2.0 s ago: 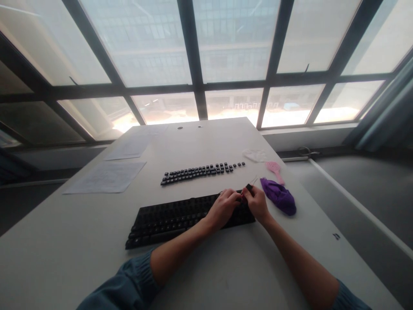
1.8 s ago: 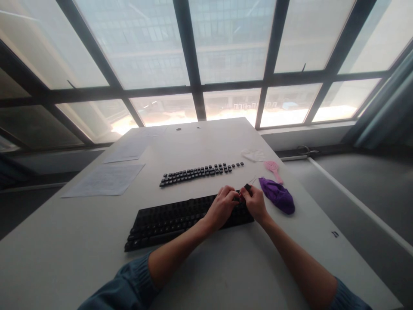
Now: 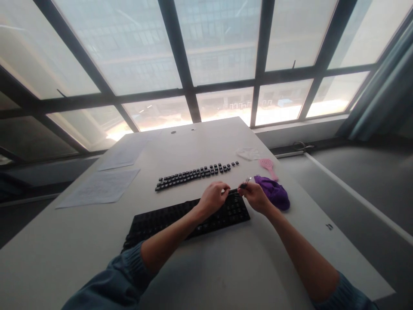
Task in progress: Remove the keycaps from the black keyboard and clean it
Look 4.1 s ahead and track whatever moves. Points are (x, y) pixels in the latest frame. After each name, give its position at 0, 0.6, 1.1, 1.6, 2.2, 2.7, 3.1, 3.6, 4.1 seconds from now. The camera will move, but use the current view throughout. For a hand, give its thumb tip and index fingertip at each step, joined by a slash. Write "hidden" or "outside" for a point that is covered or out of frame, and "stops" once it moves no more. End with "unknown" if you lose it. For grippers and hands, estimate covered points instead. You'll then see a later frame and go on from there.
black wire keycap puller: (245, 184) (238, 191) (243, 187) (245, 184) (244, 183) (248, 183) stops
small black keycap: hidden hidden hidden hidden (238, 197) (236, 191) (232, 163) (231, 165) (230, 168)
left hand: (228, 189)/(231, 191) (236, 203)/(236, 201) (239, 200)/(238, 198) (238, 198)/(241, 197) (237, 199)/(237, 194) (234, 191)/(234, 188) (235, 166)/(233, 165) (233, 167)/(233, 164) (231, 169)/(228, 159)
right hand: (238, 189)/(238, 193) (234, 196)/(236, 200) (237, 191)/(239, 194) (240, 186)/(241, 192) (239, 187)/(240, 192) (242, 183)/(243, 190) stops

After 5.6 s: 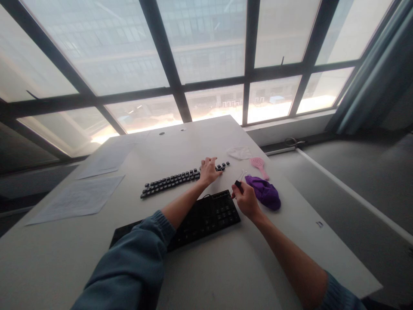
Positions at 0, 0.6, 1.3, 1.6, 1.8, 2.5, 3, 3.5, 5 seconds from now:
black wire keycap puller: (238, 184) (240, 182) (242, 181) (242, 183) (244, 183) (243, 181) (234, 203) (234, 204) (232, 168)
left hand: (222, 171)/(217, 158) (222, 168)/(218, 157) (237, 208)/(233, 200) (235, 207)/(232, 202) (235, 206)/(233, 202) (236, 208)/(235, 199) (228, 227)/(229, 217) stops
right hand: (233, 185)/(234, 192) (234, 183)/(235, 189) (237, 182)/(237, 187) (236, 183)/(236, 188) (238, 182)/(238, 188) (238, 183)/(237, 186) (226, 204)/(235, 210) (228, 204)/(235, 210) (228, 168)/(235, 171)

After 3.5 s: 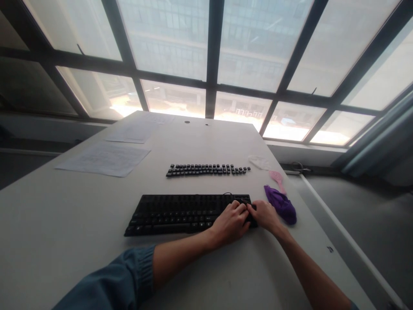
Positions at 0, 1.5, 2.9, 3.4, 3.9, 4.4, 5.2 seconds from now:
black wire keycap puller: (253, 206) (253, 173) (271, 198) (261, 197) (210, 191) (166, 197) (176, 198)
left hand: (250, 224)/(251, 215) (251, 225)/(250, 216) (233, 217)/(234, 213) (159, 197)/(162, 194) (136, 219)/(139, 214) (138, 223)/(144, 217) (145, 219)/(150, 218)
right hand: (248, 204)/(252, 212) (250, 172)/(254, 177) (266, 196)/(260, 200) (251, 195)/(248, 194) (200, 195)/(202, 195) (156, 202)/(157, 203) (167, 202)/(168, 204)

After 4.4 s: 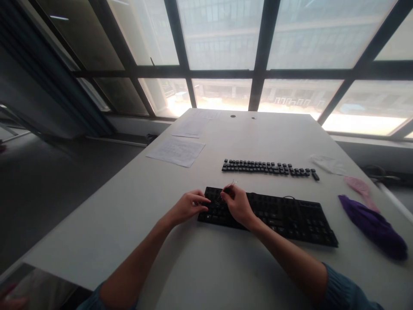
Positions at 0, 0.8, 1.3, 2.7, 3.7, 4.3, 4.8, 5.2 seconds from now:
black wire keycap puller: (229, 189) (238, 192) (240, 191) (240, 192) (231, 196) (221, 196) (221, 199) (223, 202)
wide black keycap: hidden hidden (214, 175) (223, 172) stops
left hand: (208, 208)/(211, 204) (211, 205)/(215, 206) (214, 176)/(215, 175) (224, 174)/(222, 167) (217, 202)/(219, 203) (215, 200)/(217, 203) (219, 213)/(220, 209) (220, 214)/(218, 210)
right hand: (221, 193)/(222, 194) (231, 194)/(231, 196) (233, 194)/(233, 196) (233, 194)/(232, 195) (226, 200)/(223, 200) (218, 202)/(216, 206) (219, 204)/(218, 208) (221, 204)/(219, 208)

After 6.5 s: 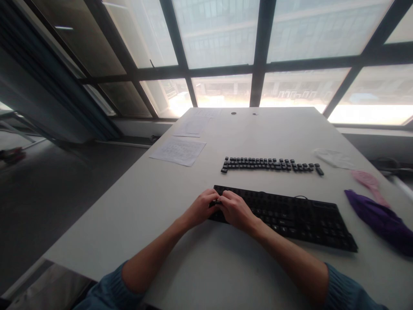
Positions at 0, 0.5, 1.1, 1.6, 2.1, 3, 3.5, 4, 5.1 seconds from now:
black wire keycap puller: (219, 201) (221, 201) (231, 188) (228, 192) (232, 188) stops
small black keycap: hidden hidden hidden hidden hidden (217, 187) (221, 165) (230, 167) (229, 169)
left hand: (220, 206)/(219, 206) (222, 212)/(221, 205) (223, 211)/(222, 204) (224, 207)/(223, 201) (223, 203)/(225, 198) (218, 191)/(217, 182) (221, 168)/(222, 165) (229, 170)/(231, 167) (224, 170)/(221, 157)
right hand: (220, 203)/(218, 207) (219, 203)/(219, 209) (226, 194)/(225, 197) (221, 198)/(221, 202) (226, 191)/(228, 198) (229, 187)/(231, 194) (229, 187)/(229, 194) (229, 187)/(232, 195) (229, 188)/(231, 196)

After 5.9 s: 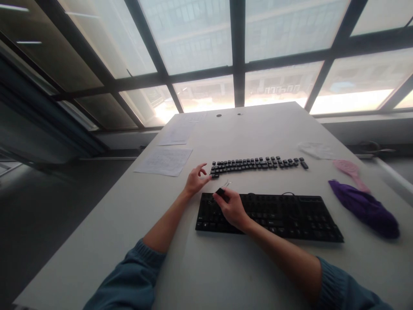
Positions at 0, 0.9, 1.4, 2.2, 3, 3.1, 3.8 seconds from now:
black wire keycap puller: (221, 191) (222, 199) (212, 207) (221, 202) (223, 195) (225, 194) (226, 192)
small black keycap: hidden hidden hidden hidden hidden (217, 206) (222, 173)
left hand: (210, 176)/(207, 164) (204, 203)/(209, 200) (206, 204)/(210, 200) (216, 212)/(217, 209) (215, 212)/(219, 207) (215, 212)/(216, 207) (222, 176)/(223, 173)
right hand: (215, 196)/(217, 201) (218, 204)/(217, 207) (211, 213)/(211, 219) (215, 207)/(217, 213) (218, 200)/(219, 205) (220, 197)/(221, 204) (221, 196)/(222, 202)

